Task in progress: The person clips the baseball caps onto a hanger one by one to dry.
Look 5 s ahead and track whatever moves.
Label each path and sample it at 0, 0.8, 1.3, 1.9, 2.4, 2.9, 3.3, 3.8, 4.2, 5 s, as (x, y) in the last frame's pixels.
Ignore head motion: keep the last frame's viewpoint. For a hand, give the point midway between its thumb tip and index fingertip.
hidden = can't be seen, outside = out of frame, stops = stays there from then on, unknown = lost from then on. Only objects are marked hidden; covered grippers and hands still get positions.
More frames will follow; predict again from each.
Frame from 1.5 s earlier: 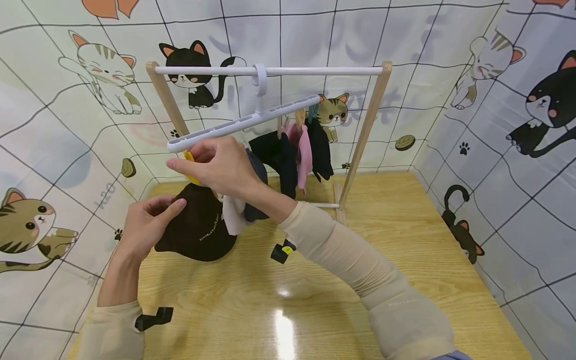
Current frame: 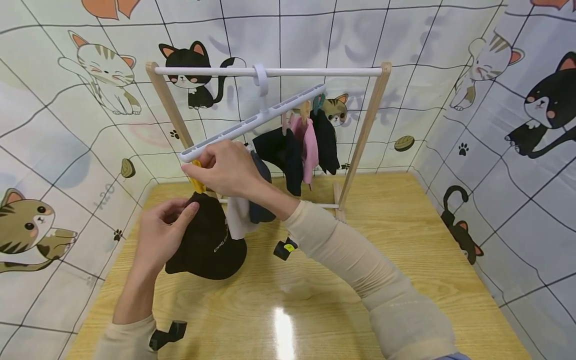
dark brown baseball cap: (210, 240) (214, 235) (218, 233) (218, 233) (217, 235) (217, 234) (217, 233) (217, 235) (216, 234) (224, 230)
left hand: (201, 206) (215, 209) (217, 201) (219, 199) (217, 198) (215, 198) (215, 199) (213, 196) (211, 198) (218, 197)
right hand: (197, 171) (197, 172) (203, 174) (206, 173) (206, 172) (206, 172) (209, 173) (211, 175) (206, 177) (215, 174)

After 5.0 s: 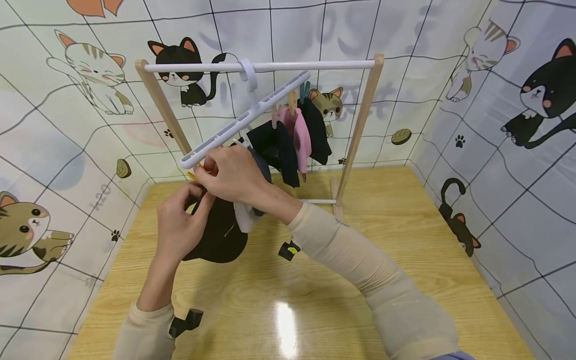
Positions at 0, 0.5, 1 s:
dark brown baseball cap: (219, 229) (222, 225) (227, 214)
right hand: (208, 173) (221, 174) (269, 190)

